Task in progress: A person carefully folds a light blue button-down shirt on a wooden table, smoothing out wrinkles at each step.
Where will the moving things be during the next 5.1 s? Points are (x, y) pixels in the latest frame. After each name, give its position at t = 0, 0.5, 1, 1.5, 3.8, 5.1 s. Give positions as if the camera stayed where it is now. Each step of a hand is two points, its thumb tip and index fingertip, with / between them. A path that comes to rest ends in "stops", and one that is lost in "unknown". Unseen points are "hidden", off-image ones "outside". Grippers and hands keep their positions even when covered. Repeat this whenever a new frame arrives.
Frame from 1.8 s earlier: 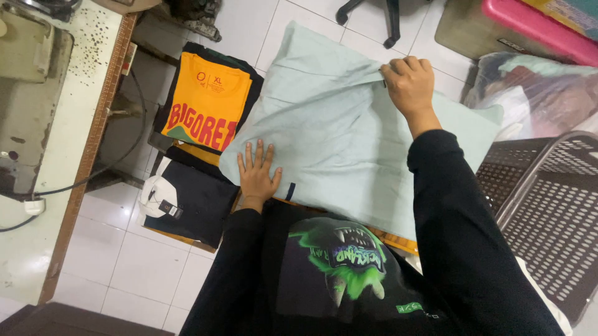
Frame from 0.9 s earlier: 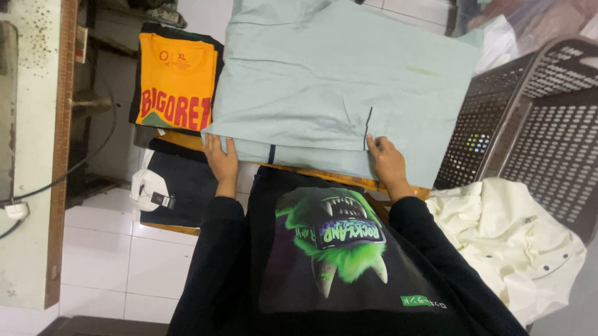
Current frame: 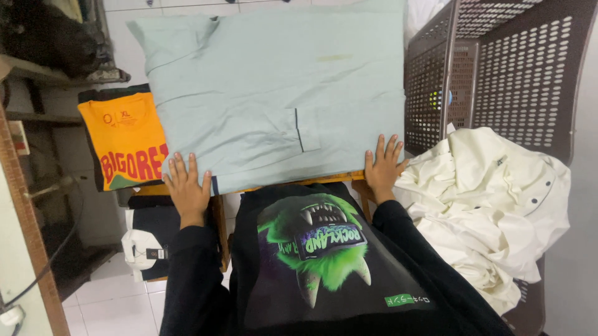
light blue button-down shirt: (280, 98) (280, 102) (270, 104) (270, 99) (292, 84) (295, 140)
left hand: (209, 172)/(192, 154) (232, 168)/(229, 152) (259, 166)/(256, 146) (225, 164)/(214, 144) (180, 27)/(178, 16) (187, 176)/(188, 170)
right hand: (368, 152)/(381, 136) (382, 150)/(398, 132) (333, 147)/(343, 128) (349, 144)/(360, 125) (411, 31)/(405, 28) (424, 140)/(412, 126)

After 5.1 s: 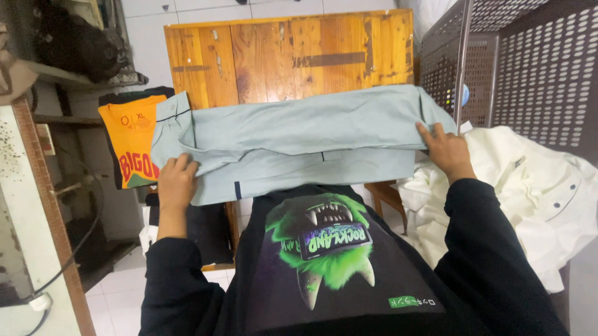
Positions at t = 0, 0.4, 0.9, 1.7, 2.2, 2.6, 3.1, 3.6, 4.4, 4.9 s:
light blue button-down shirt: (299, 140) (306, 140) (309, 138) (305, 129) (321, 119) (315, 128) (318, 125) (317, 127) (328, 117) (320, 120)
left hand: (194, 175)/(195, 169) (208, 184)/(218, 172) (228, 147)/(227, 144) (239, 130)/(222, 108) (245, 126)/(224, 104) (244, 129)/(224, 108) (243, 129)/(223, 107) (308, 99)/(301, 85) (312, 77)/(304, 68) (346, 125)/(340, 96)
right hand: (433, 140)/(420, 125) (446, 134)/(441, 112) (393, 137)/(401, 104) (419, 84)/(435, 75) (458, 54)/(465, 47) (416, 109)/(429, 105) (439, 108)/(455, 101) (428, 62)/(432, 63) (433, 46)/(442, 40) (405, 91)/(419, 67)

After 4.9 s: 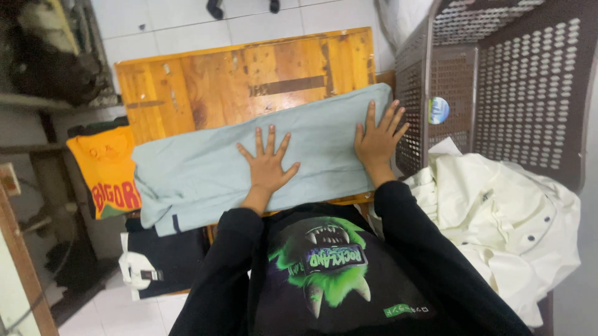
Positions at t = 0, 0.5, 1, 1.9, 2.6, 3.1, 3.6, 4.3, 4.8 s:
light blue button-down shirt: (271, 159) (253, 169) (226, 175) (201, 177) (179, 178) (188, 167) (197, 163) (200, 156) (204, 158)
left hand: (298, 163)/(289, 134) (240, 170)/(228, 149) (142, 188)/(120, 188) (123, 205)/(82, 186) (110, 173)/(102, 158) (113, 143)/(115, 137) (122, 142)/(122, 133) (131, 155)/(128, 135) (129, 162)/(119, 139)
right hand: (360, 124)/(372, 101) (354, 154)/(358, 131) (267, 175)/(267, 150) (178, 181)/(168, 156) (134, 207)/(141, 195) (144, 194)/(142, 167) (159, 205)/(144, 190) (161, 161)/(173, 136) (158, 198)/(157, 171)

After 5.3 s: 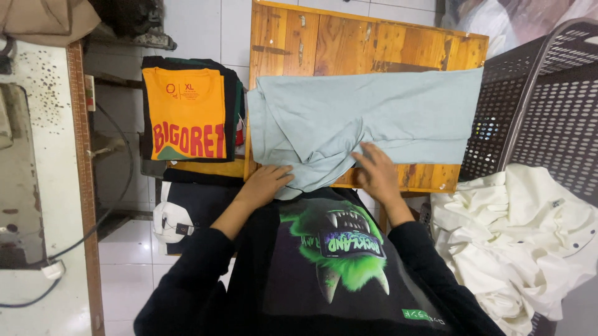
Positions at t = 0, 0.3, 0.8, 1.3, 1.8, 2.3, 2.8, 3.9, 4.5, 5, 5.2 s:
light blue button-down shirt: (363, 121) (368, 124) (373, 128) (375, 128) (371, 124) (368, 121) (378, 125) (372, 118) (372, 119) (366, 121) (361, 119)
left hand: (275, 186)/(293, 177) (299, 194)/(298, 183) (349, 172)/(340, 154) (357, 157)/(360, 147) (299, 123)/(298, 109) (285, 98)/(285, 85) (369, 155)/(365, 123) (330, 159)/(326, 136) (270, 174)/(271, 163) (267, 153)/(270, 137) (264, 152)/(268, 135)
right hand: (361, 174)/(352, 155) (328, 187)/(327, 181) (368, 169)/(373, 148) (395, 140)/(397, 142) (469, 139)/(479, 135) (451, 128)/(460, 124) (396, 149)/(405, 125) (372, 142)/(382, 117) (371, 145)/(385, 122) (283, 175)/(279, 164) (282, 179)/(282, 174)

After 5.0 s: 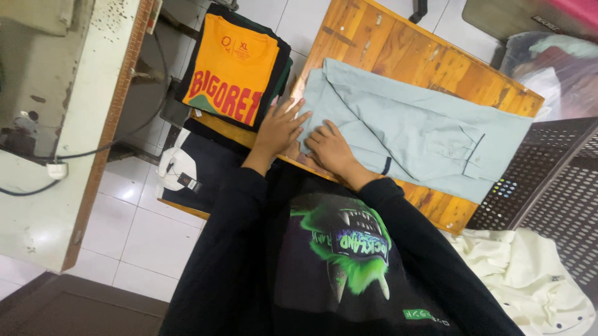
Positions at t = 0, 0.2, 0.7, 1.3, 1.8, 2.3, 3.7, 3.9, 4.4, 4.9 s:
light blue button-down shirt: (409, 131) (406, 127) (403, 126) (406, 123) (410, 130) (400, 126) (432, 141) (417, 137) (428, 137) (434, 103)
left hand: (303, 129)/(312, 114) (300, 126)/(310, 111) (299, 127)/(310, 111) (311, 144)/(315, 120) (306, 144)/(313, 118) (272, 115)/(261, 93) (338, 129)/(335, 106) (332, 105)/(336, 84) (405, 154)/(414, 131) (408, 106)/(427, 85)
right hand: (309, 155)/(309, 144) (307, 159)/(308, 154) (300, 155)/(288, 144) (307, 157)/(309, 129) (423, 180)/(448, 172) (480, 207)/(495, 210) (521, 219)/(513, 233) (500, 229)/(505, 233) (457, 222)/(479, 215) (428, 198)/(430, 185)

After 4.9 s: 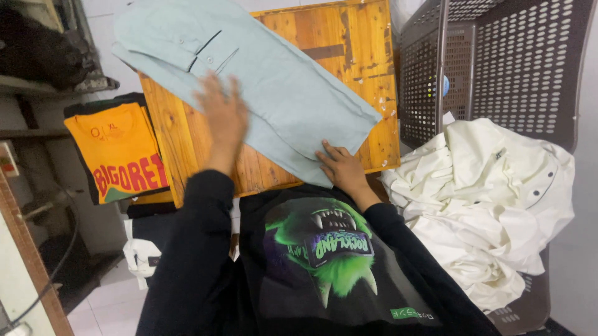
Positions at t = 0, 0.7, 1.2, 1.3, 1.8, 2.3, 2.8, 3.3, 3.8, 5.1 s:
light blue button-down shirt: (257, 84) (269, 96) (278, 101) (278, 102) (286, 102) (293, 106) (293, 100) (341, 102) (338, 90) (330, 82)
left hand: (239, 101)/(234, 75) (323, 164)/(327, 156) (332, 161)/(335, 157) (330, 166)/(336, 162) (320, 169)/(315, 140) (319, 188)/(339, 167) (346, 177)/(348, 154) (389, 199)/(379, 202) (334, 132)/(346, 138) (298, 120)/(280, 117)
right hand: (323, 165)/(316, 153) (373, 106)/(373, 113) (368, 93)/(369, 99) (370, 93)/(373, 89) (347, 141)/(344, 121) (350, 136)/(342, 130) (387, 107)/(388, 105) (436, 146)/(440, 128) (448, 118)/(441, 119) (393, 92)/(398, 91)

